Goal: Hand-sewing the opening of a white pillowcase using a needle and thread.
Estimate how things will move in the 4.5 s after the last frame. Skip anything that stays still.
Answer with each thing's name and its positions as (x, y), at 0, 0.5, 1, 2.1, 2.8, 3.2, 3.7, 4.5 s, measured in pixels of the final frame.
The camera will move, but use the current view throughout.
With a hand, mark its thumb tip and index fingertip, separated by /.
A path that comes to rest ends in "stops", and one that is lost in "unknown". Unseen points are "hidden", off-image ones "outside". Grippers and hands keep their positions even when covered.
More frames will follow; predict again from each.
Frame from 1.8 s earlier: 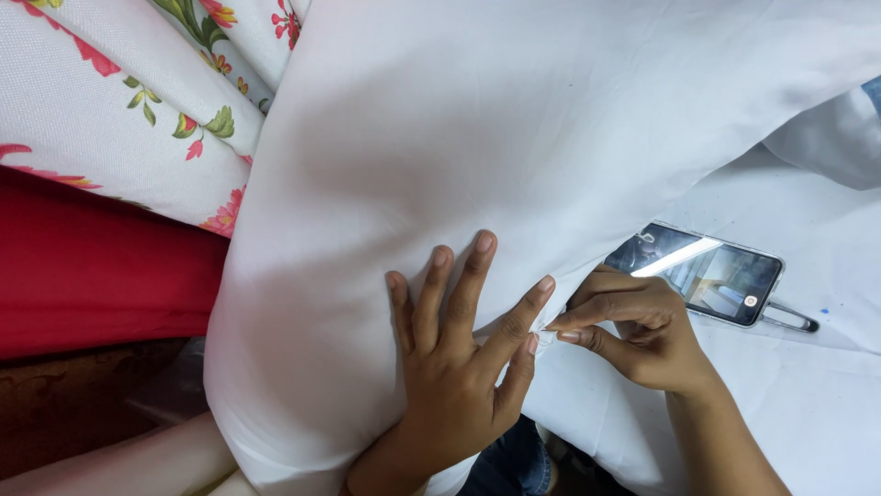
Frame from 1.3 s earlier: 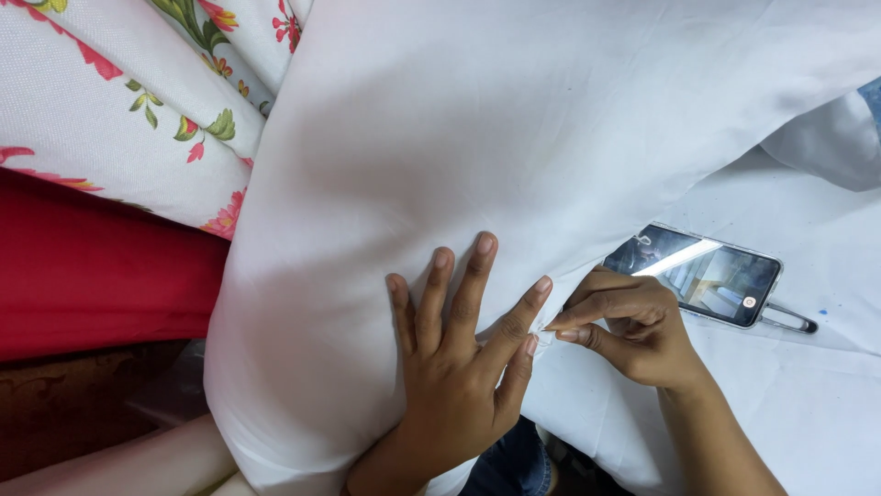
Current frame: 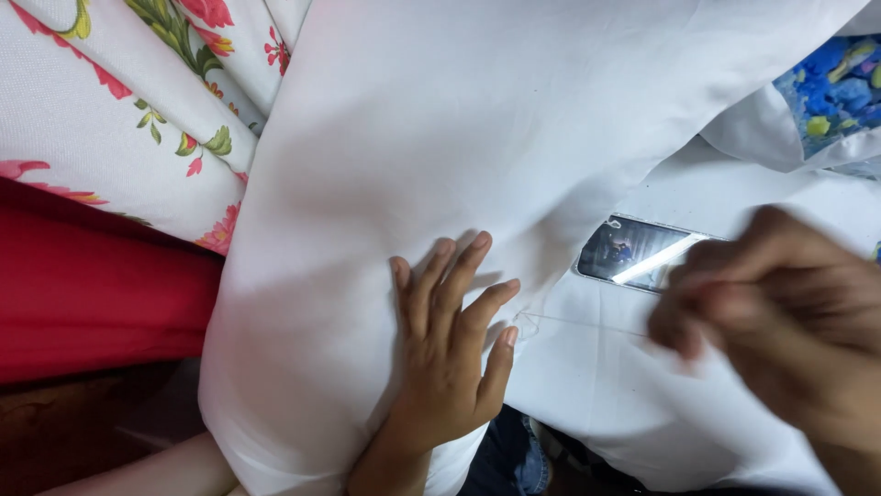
sewing needle with thread: hidden hidden hidden (543, 312) (531, 314) (531, 314) (526, 314) (518, 314)
left hand: (503, 326)/(514, 291) (527, 309)/(502, 256) (534, 306)/(549, 262) (520, 309)/(536, 263) (517, 309)/(535, 262) (518, 310)/(533, 262) (519, 312)/(533, 263) (494, 311)/(498, 307)

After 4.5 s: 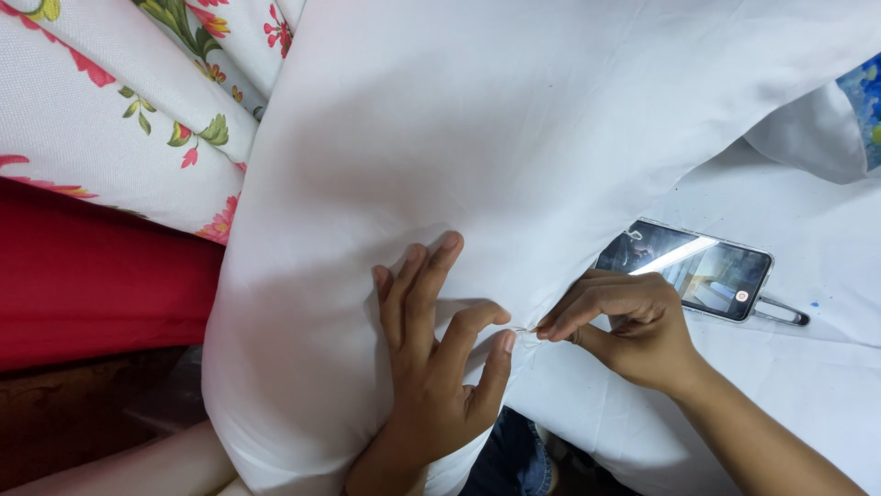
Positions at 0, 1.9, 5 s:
sewing needle with thread: (527, 331) hidden (792, 435)
left hand: (501, 332)/(506, 325) (540, 319)/(550, 270) unknown
right hand: (548, 323)/(552, 341) (845, 320)/(812, 272) (800, 441)/(791, 439)

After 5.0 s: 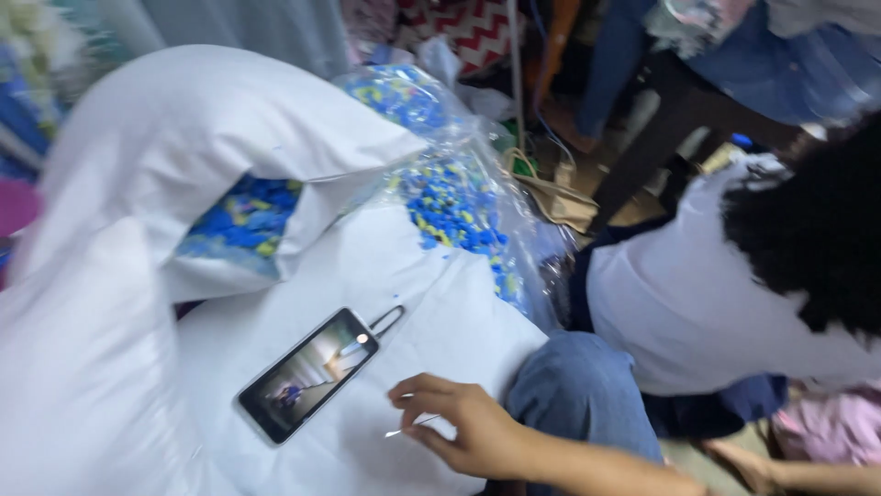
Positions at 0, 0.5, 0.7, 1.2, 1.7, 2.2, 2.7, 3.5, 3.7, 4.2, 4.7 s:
sewing needle with thread: (402, 430) (347, 484) outside outside outside outside outside outside outside outside outside
right hand: (406, 428)/(405, 431) outside outside outside outside outside outside outside outside outside outside

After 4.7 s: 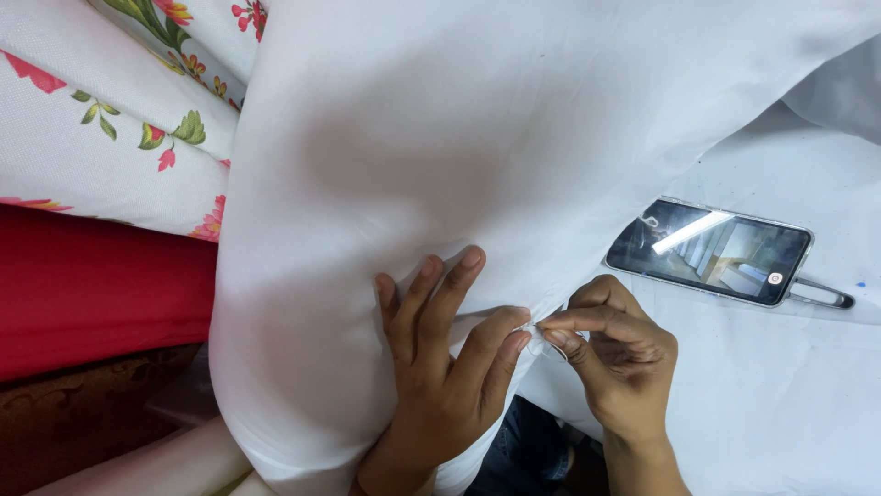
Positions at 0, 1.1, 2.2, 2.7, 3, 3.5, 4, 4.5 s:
sewing needle with thread: (540, 327) (539, 330) hidden hidden hidden (611, 319) (552, 334) (546, 331)
left hand: (519, 335)/(522, 316) (513, 339)/(522, 318) (508, 333)/(488, 292) (524, 327)/(554, 284) (535, 317)/(545, 268) (506, 328)/(536, 279) (519, 332)/(537, 281) (521, 334)/(539, 282)

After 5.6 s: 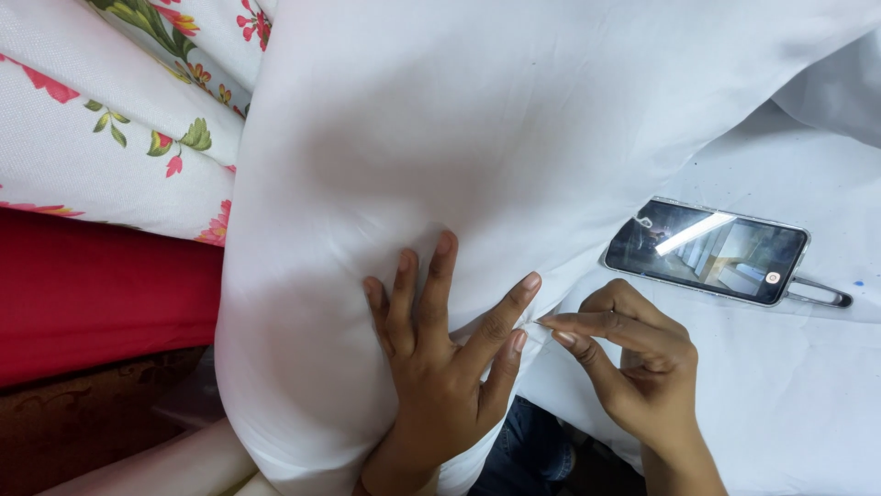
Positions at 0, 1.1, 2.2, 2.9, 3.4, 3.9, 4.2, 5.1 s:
sewing needle with thread: (540, 321) (525, 328) hidden hidden (579, 342) (533, 324) stops
left hand: (514, 333)/(534, 281) (501, 340)/(517, 323) (497, 339)/(538, 293) (508, 332)/(530, 280) (508, 335)/(525, 282) stops
right hand: (558, 331)/(550, 317) (537, 322)/(544, 321) unknown

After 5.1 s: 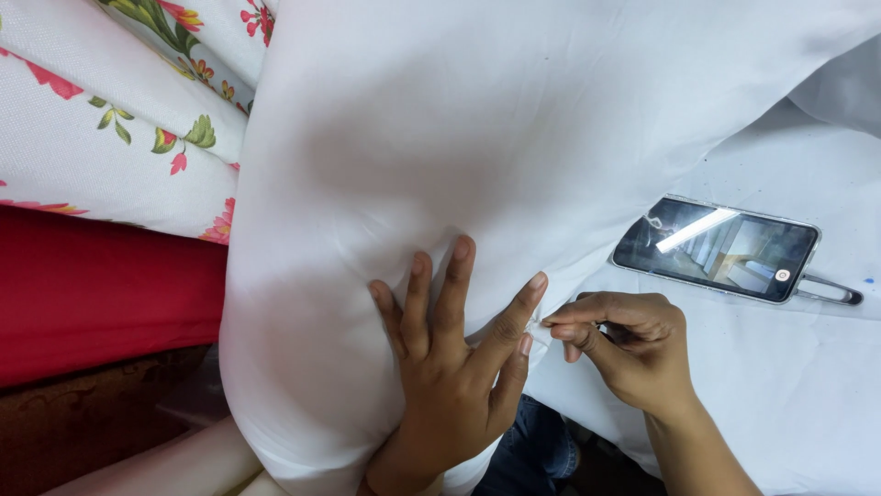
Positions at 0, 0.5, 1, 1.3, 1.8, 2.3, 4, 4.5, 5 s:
left hand: (521, 337)/(542, 281) (521, 339)/(543, 283) (520, 340)/(542, 283) (520, 338)/(542, 281) (517, 341)/(525, 325) (511, 324)/(522, 322) (505, 337)/(540, 260) (508, 330)/(530, 253) (501, 325)/(496, 246)

